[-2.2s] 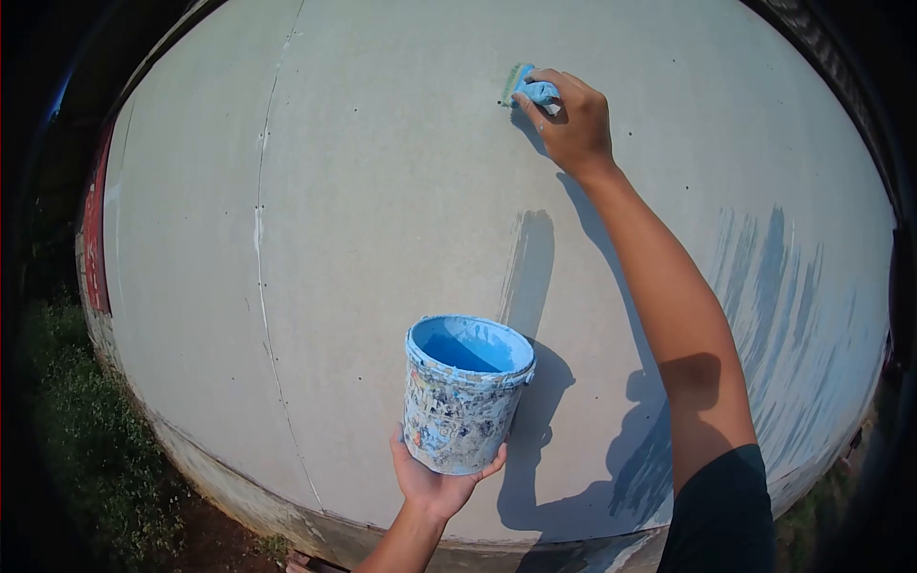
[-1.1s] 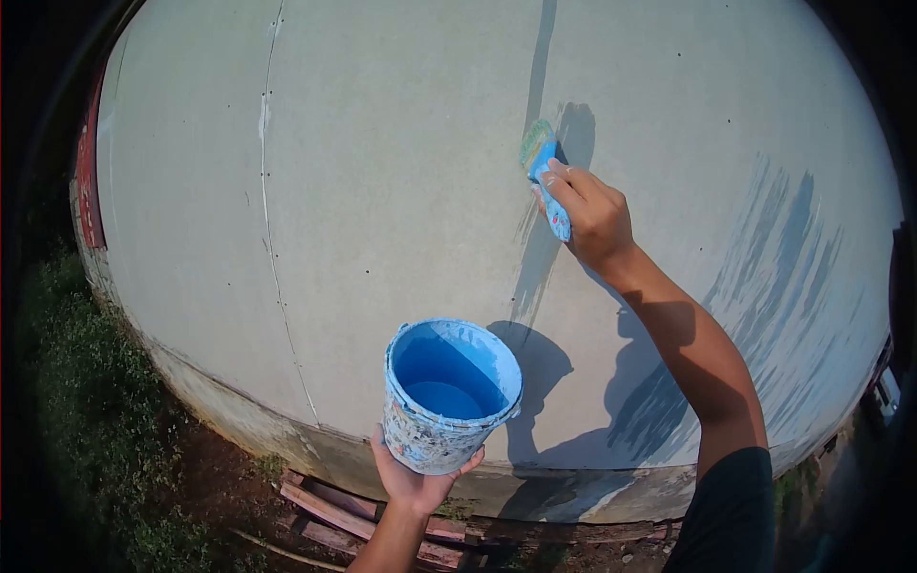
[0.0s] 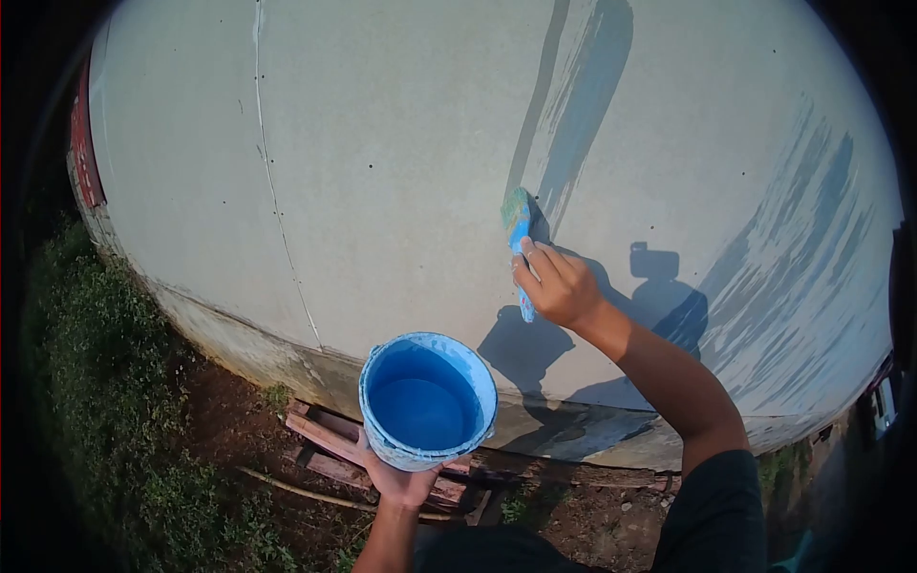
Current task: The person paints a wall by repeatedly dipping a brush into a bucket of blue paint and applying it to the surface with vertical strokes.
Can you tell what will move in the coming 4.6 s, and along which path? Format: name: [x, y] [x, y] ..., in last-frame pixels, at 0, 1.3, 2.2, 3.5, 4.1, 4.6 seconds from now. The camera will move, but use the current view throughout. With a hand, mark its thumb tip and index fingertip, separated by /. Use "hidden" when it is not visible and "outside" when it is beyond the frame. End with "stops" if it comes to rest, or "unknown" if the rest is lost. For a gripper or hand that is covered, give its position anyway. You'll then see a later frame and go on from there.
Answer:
paint-splattered bucket with blue interior: [426, 401] [407, 457] [416, 464] [507, 351] [557, 292] [577, 238]
blue-handled paintbrush: [520, 246] [475, 367] [471, 397] [588, 331] [639, 247] [690, 145]
left hand: [362, 424]/[410, 394] [369, 476]/[386, 454] [374, 482]/[394, 459] [434, 371]/[475, 341] [488, 311]/[540, 289] [515, 252]/[572, 238]
right hand: [525, 264]/[522, 258] [477, 380]/[480, 380] [478, 408]/[477, 407] [587, 349]/[584, 327] [642, 263]/[633, 247] [679, 151]/[686, 137]

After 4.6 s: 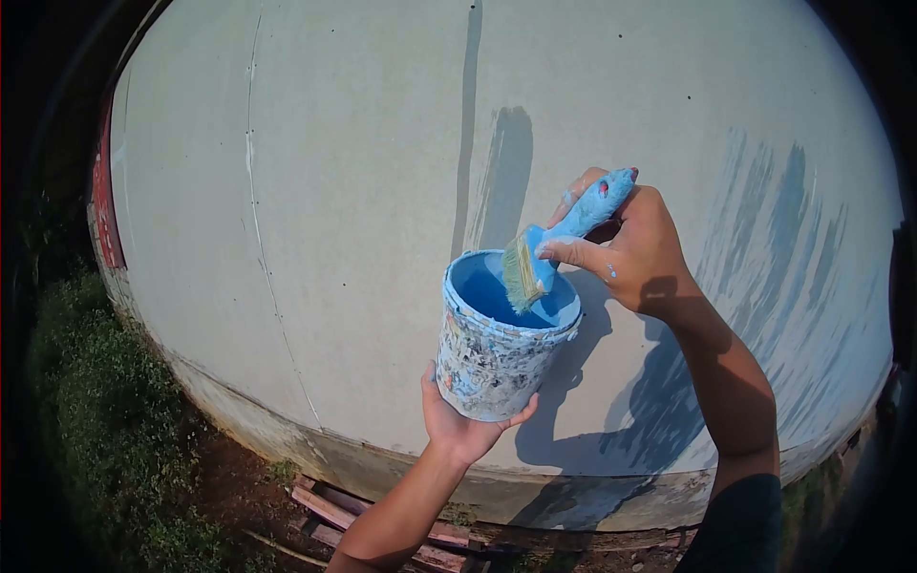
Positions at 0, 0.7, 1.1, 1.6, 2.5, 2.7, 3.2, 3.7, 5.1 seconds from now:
paint-splattered bucket with blue interior: [503, 337] [483, 298] [474, 298] [477, 300] [470, 315] [470, 314] [466, 292] [464, 293] [464, 303]
blue-handled paintbrush: [562, 236] outside outside outside outside [548, 1] [598, 41] [617, 90] [591, 72]
left hand: [441, 357]/[500, 336] [415, 318]/[476, 298] [406, 320]/[471, 296] [413, 320]/[476, 300] [406, 338]/[470, 315] [405, 334]/[471, 311] [403, 320]/[473, 296] [402, 321]/[469, 296] [396, 327]/[463, 304]
right hand: [541, 250]/[562, 227] outside outside outside outside outside [590, 32]/[610, 33] [613, 84]/[632, 82] [585, 61]/[604, 60]

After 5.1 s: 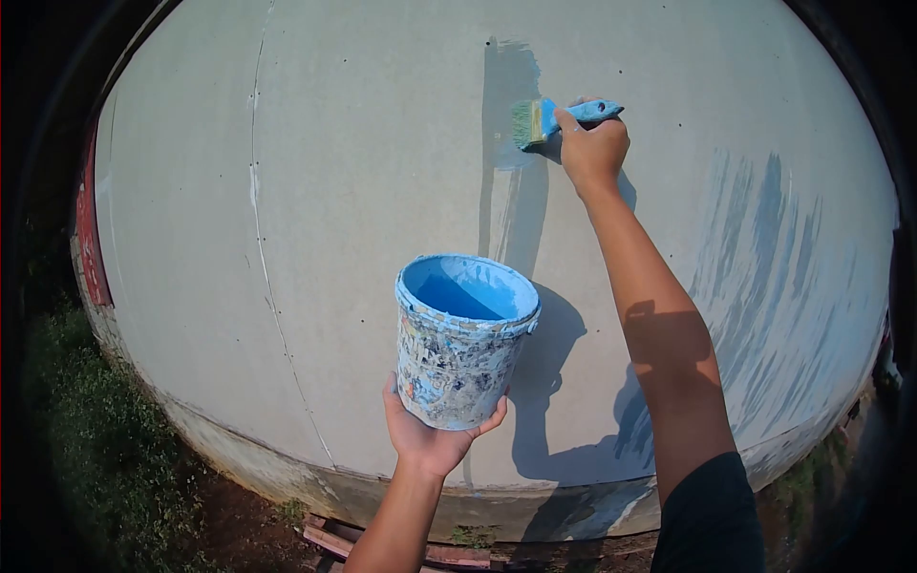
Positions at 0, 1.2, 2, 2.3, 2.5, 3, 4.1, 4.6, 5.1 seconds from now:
paint-splattered bucket with blue interior: [461, 342] [450, 350] [449, 357] [450, 357] [446, 357] [447, 358] [454, 390] [450, 385] [462, 382]
blue-handled paintbrush: [563, 119] [539, 128] [530, 121] [519, 251] [523, 286] [543, 198] [482, 356] [494, 338] [506, 338]
left hand: [402, 369]/[461, 343] [394, 379]/[450, 352] [392, 386]/[442, 360] [391, 390]/[439, 363] [389, 387]/[444, 363] [388, 388]/[443, 364] [386, 400]/[419, 373] [393, 403]/[426, 378] [414, 403]/[454, 381]
right hand: [557, 110]/[575, 106] [543, 152]/[531, 136] [531, 134]/[528, 123] [526, 260]/[521, 254] [530, 307]/[525, 295] [536, 204]/[546, 194] [479, 376]/[483, 355] [497, 358]/[489, 338] [508, 354]/[507, 338]

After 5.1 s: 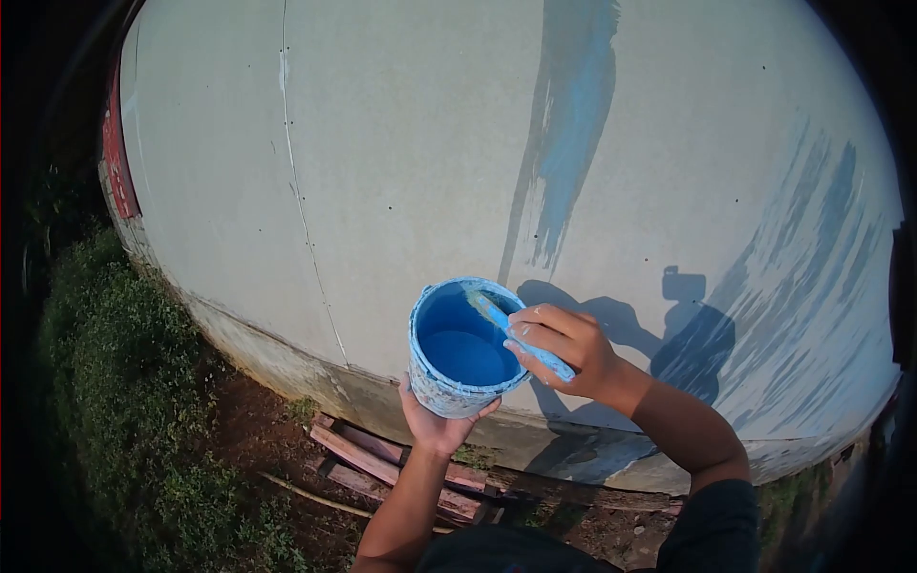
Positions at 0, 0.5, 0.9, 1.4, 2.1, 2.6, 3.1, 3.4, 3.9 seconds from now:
paint-splattered bucket with blue interior: [466, 348] [502, 317] [500, 320] [470, 343] [456, 359] stops
blue-handled paintbrush: [516, 332] [590, 248] [592, 189] [584, 190] [576, 145] [557, 203] [603, 107] [589, 180] [574, 222]
left hand: [407, 366]/[457, 344] [437, 337]/[487, 313] [436, 345]/[486, 319] [410, 365]/[457, 339] [392, 371]/[441, 353] [390, 368]/[444, 350] [391, 371]/[443, 353] [389, 373]/[441, 355] [386, 367]/[435, 350]
right hand: [515, 351]/[516, 336] [582, 251]/[590, 242] [591, 193]/[600, 185] [588, 206]/[581, 186] [582, 168]/[572, 145] [564, 222]/[555, 201] [598, 100]/[605, 102] [583, 174]/[588, 174] [568, 217]/[573, 216]

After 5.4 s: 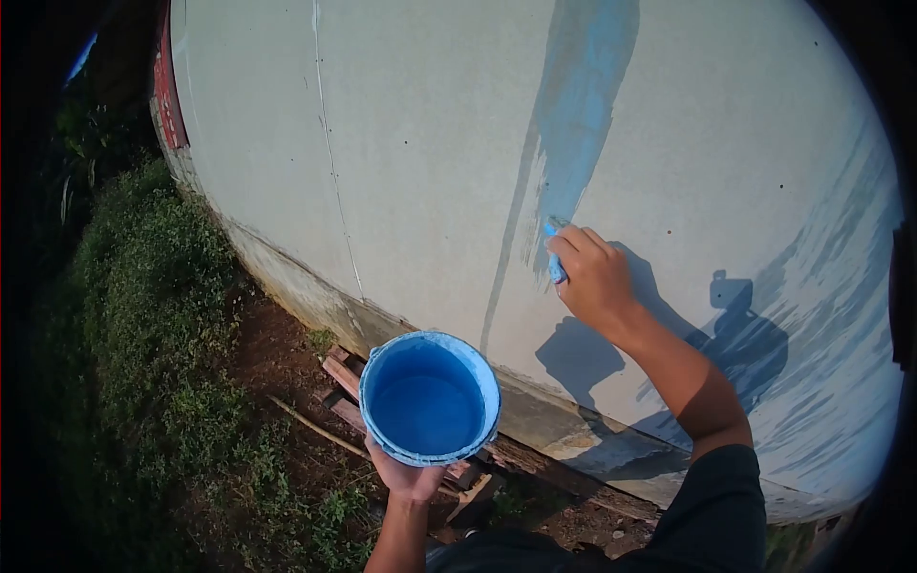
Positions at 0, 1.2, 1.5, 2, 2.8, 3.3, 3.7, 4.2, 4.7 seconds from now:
paint-splattered bucket with blue interior: [428, 398] [404, 394] [417, 406] [416, 423] [427, 411] [457, 395] [450, 394] [461, 390] [443, 378]
blue-handled paintbrush: [555, 246] [511, 339] [563, 328] [505, 417] [520, 397] [541, 405] [527, 402] [531, 399] [495, 385]
left hand: [373, 419]/[413, 392] [355, 416]/[396, 387] [349, 428]/[387, 396] [335, 434]/[371, 402] [359, 423]/[400, 396] [392, 406]/[438, 385] [388, 407]/[434, 385] [393, 402]/[442, 384] [377, 388]/[425, 372]
right hand: [563, 264]/[557, 254] [517, 344]/[515, 341] [560, 336]/[567, 325] [495, 418]/[503, 411] [523, 402]/[530, 387] [529, 418]/[538, 402] [528, 408]/[529, 402] [540, 410]/[542, 395] [502, 398]/[503, 379]

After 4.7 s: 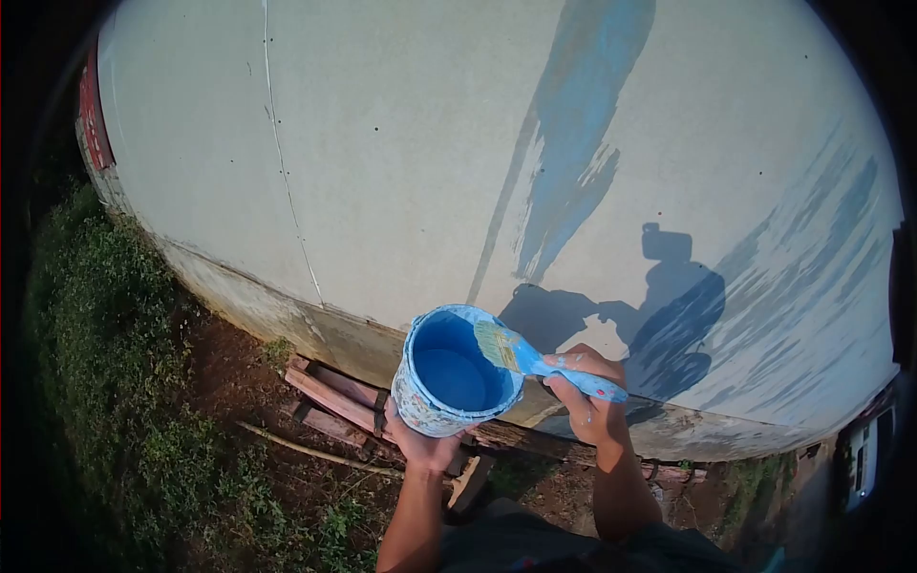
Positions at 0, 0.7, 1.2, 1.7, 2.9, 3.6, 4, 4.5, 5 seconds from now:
paint-splattered bucket with blue interior: [456, 370] [477, 334] [431, 362] [403, 383] [381, 404] [404, 392] [413, 390] [398, 392] [398, 394]
blue-handled paintbrush: [545, 365] [598, 259] [573, 240] [563, 252] [498, 304] [531, 271] [542, 246] [557, 217] [503, 308]
left hand: [388, 395]/[434, 367] [412, 361]/[452, 332] [372, 395]/[402, 361] [345, 419]/[376, 384] [325, 437]/[354, 402] [344, 424]/[376, 391] [350, 419]/[384, 387] [338, 424]/[371, 388] [341, 427]/[372, 393]
right hand: [552, 377]/[555, 357] [597, 267]/[605, 256] [570, 251]/[581, 242] [560, 255]/[569, 247] [492, 312]/[496, 302] [527, 279]/[532, 268] [537, 253]/[545, 243] [554, 232]/[555, 219] [510, 325]/[500, 317]

